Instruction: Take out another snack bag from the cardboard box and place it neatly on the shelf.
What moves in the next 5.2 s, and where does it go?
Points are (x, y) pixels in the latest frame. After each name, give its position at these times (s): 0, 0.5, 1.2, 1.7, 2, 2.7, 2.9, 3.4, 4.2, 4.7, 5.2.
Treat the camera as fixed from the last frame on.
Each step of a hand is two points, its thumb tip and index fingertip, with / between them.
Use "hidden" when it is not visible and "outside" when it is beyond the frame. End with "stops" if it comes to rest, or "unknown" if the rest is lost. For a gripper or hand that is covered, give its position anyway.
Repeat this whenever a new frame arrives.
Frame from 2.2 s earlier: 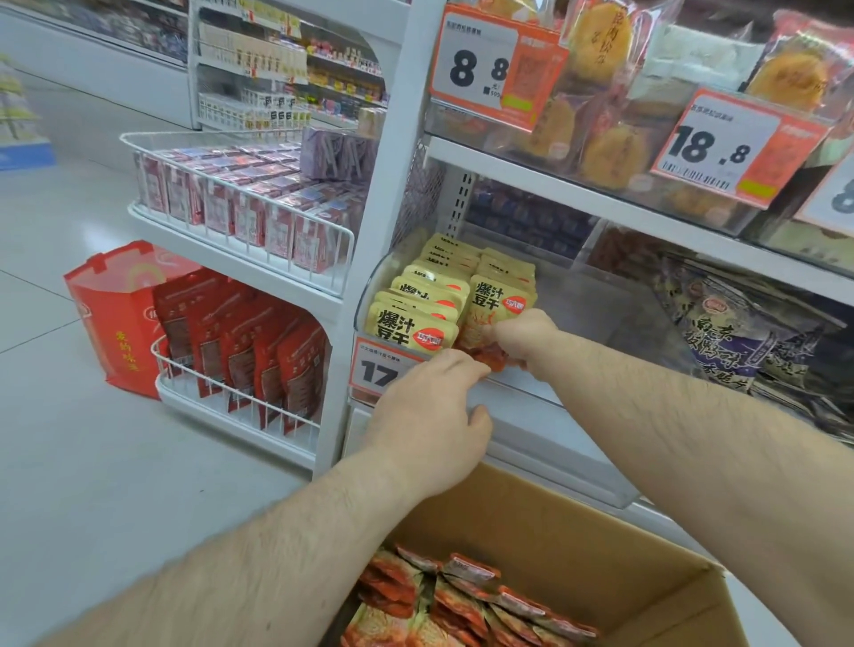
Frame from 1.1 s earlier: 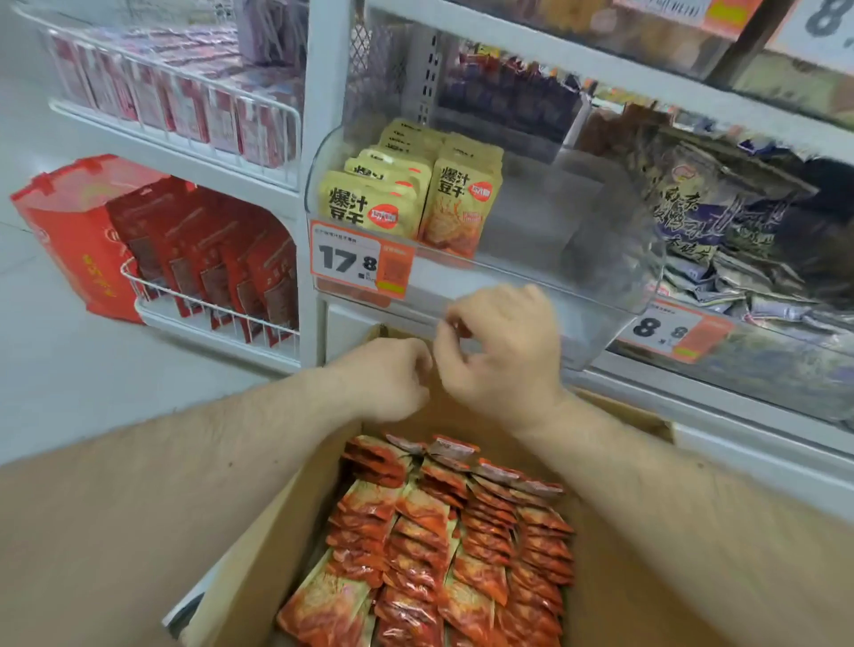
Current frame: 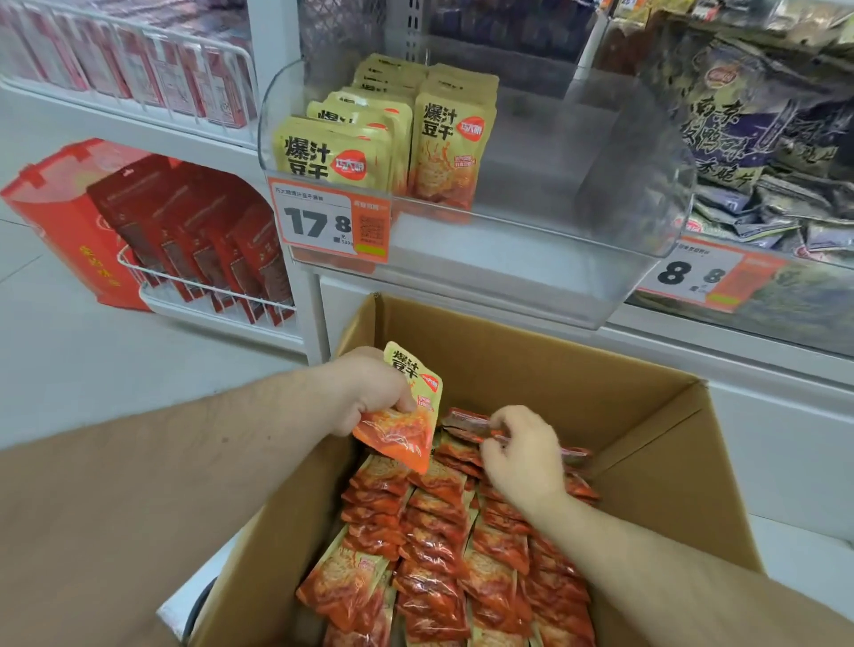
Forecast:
yellow-orange tofu snack bags: (406, 408) (391, 421) (408, 383) (443, 311) (487, 173) (453, 167) (454, 173) (448, 170) (441, 163) stops
left hand: (408, 412)/(407, 397) (394, 408)/(402, 397) (422, 379)/(424, 366) (450, 298)/(451, 251) (403, 184)/(377, 159) (407, 262)/(419, 176) (408, 262)/(418, 178) (407, 249)/(420, 173) (442, 417)/(449, 418) (437, 443)/(444, 446) (437, 445)/(438, 448)
right hand: (494, 439)/(488, 424) (527, 431)/(525, 432) (427, 491)/(426, 446) (453, 318)/(445, 295) (487, 185)/(493, 164) (438, 163)/(467, 166) (440, 169)/(459, 174) (444, 166)/(475, 174) (546, 447)/(554, 439) (563, 470)/(563, 471) (544, 445)/(547, 454)

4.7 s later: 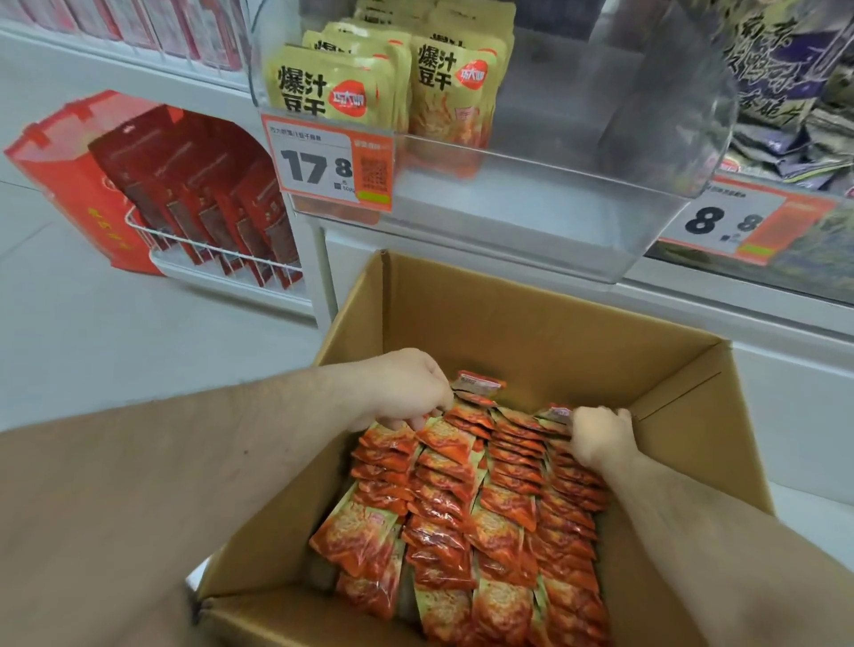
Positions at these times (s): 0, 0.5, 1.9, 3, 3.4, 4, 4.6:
yellow-orange tofu snack bags: hidden hidden (430, 379) (520, 87) (465, 130) (464, 127) (459, 118)
left hand: (444, 401)/(451, 404) (444, 403)/(445, 407) (437, 295)/(469, 365) (416, 109)/(388, 99) (412, 229)/(418, 144) (417, 242)/(425, 163) (435, 228)/(444, 145)
right hand: (573, 433)/(573, 434) (554, 408)/(557, 416) (465, 380)/(466, 381) (515, 106)/(514, 79) (450, 144)/(470, 128) (456, 126)/(477, 125) (458, 123)/(496, 121)

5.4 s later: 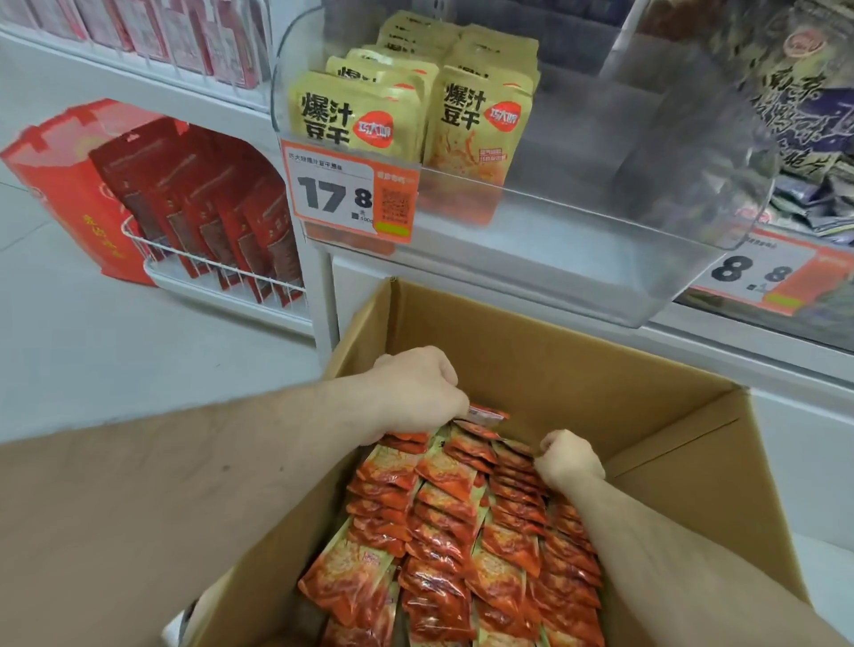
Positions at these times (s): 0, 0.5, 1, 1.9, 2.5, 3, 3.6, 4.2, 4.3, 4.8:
yellow-orange tofu snack bags: hidden (472, 420) (421, 425) (439, 392) (462, 296) (488, 214) (476, 167) (471, 148) (472, 150) (468, 156)
left hand: (452, 407)/(454, 392) (455, 387)/(434, 414) (432, 412)/(424, 388) (417, 346)/(452, 372) (473, 282)/(493, 217) (431, 138)/(400, 122) (431, 231)/(447, 158) (445, 246)/(456, 187) (442, 240)/(454, 185) (461, 333)/(465, 319)
right hand: (546, 459)/(537, 452) (512, 442)/(515, 439) (511, 447)/(531, 452) (432, 422)/(456, 384) (496, 302)/(509, 278) (513, 234)/(513, 208) (478, 179)/(505, 166) (474, 167)/(482, 171) (470, 172)/(480, 173) (486, 293)/(494, 309)

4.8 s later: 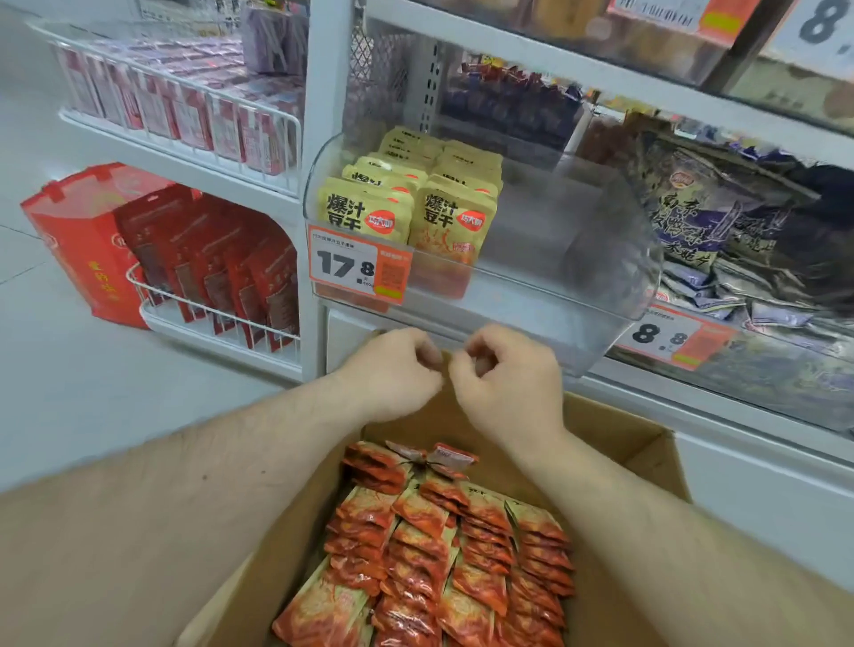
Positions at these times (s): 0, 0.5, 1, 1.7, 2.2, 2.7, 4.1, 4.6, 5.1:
yellow-orange tofu snack bags: hidden hidden (399, 445) (381, 437) (410, 430) (436, 390) (442, 248) stops
left hand: (440, 376)/(444, 365) (430, 408)/(436, 403) (406, 448)/(408, 449) (388, 433)/(391, 413) (397, 375)/(413, 407) (446, 387)/(444, 343) (426, 304)/(442, 266) (436, 321)/(458, 294) (435, 382)/(451, 363)
right hand: (461, 345)/(467, 358) (473, 467)/(468, 465) (420, 498)/(430, 486) (471, 464)/(467, 464) (445, 471)/(442, 460) (443, 393)/(457, 349) (451, 248)/(486, 223) (441, 256)/(495, 217) (469, 354)/(472, 360)

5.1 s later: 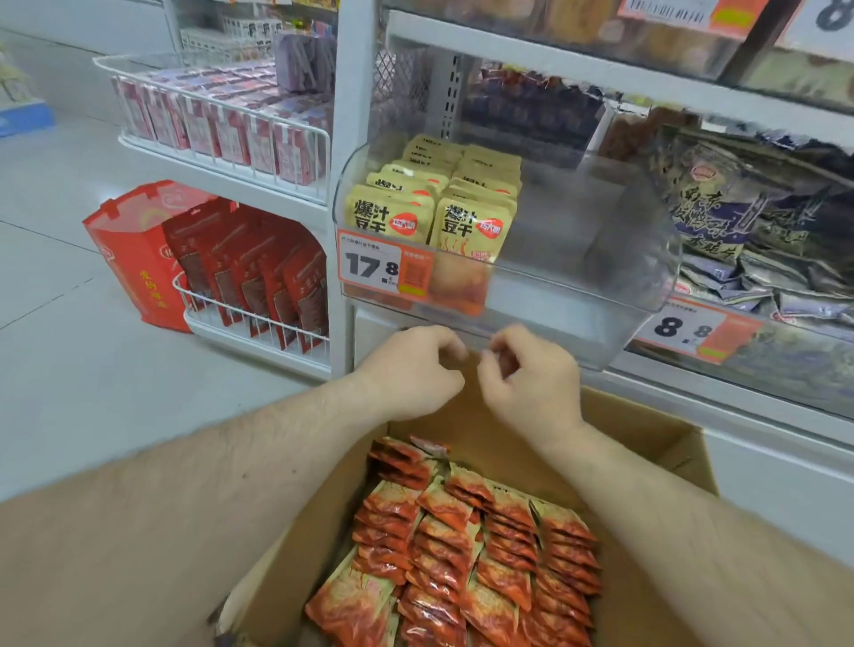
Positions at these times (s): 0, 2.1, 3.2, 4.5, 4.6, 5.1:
yellow-orange tofu snack bags: hidden (410, 461) (497, 344) (466, 260) (466, 261) (463, 254)
left hand: (457, 374)/(472, 357) (415, 457)/(424, 433) (511, 360)/(514, 300) (440, 325)/(457, 283) (447, 325)/(464, 285) (460, 440)/(471, 422)
right hand: (489, 348)/(493, 354) (524, 521)/(521, 514) (506, 341)/(514, 323) (459, 259)/(485, 247) (456, 257)/(485, 246) (498, 447)/(504, 454)

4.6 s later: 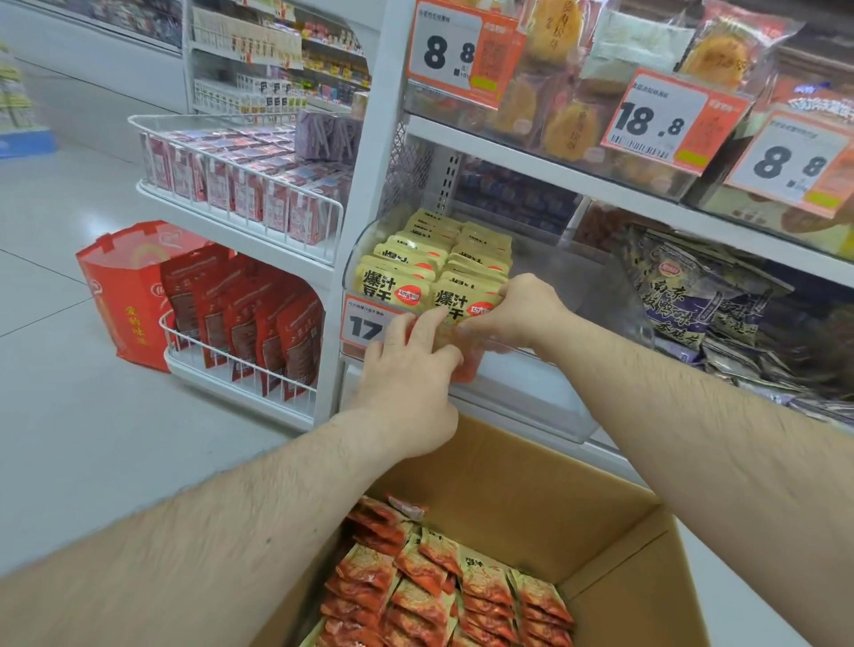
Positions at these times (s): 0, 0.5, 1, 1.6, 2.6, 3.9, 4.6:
yellow-orange tofu snack bags: hidden hidden hidden (442, 527) (415, 542) (483, 441) (547, 308)
left hand: (443, 392)/(460, 354) (446, 507)/(458, 488) (441, 520)/(448, 509) (446, 518)/(450, 525) (419, 543)/(430, 516) (476, 471)/(498, 394) (456, 358)/(454, 307)
right hand: (453, 327)/(480, 319) (480, 513)/(486, 521) (515, 599)/(507, 597) (463, 544)/(468, 536) (516, 558)/(546, 593) (497, 415)/(507, 362) (548, 328)/(566, 312)

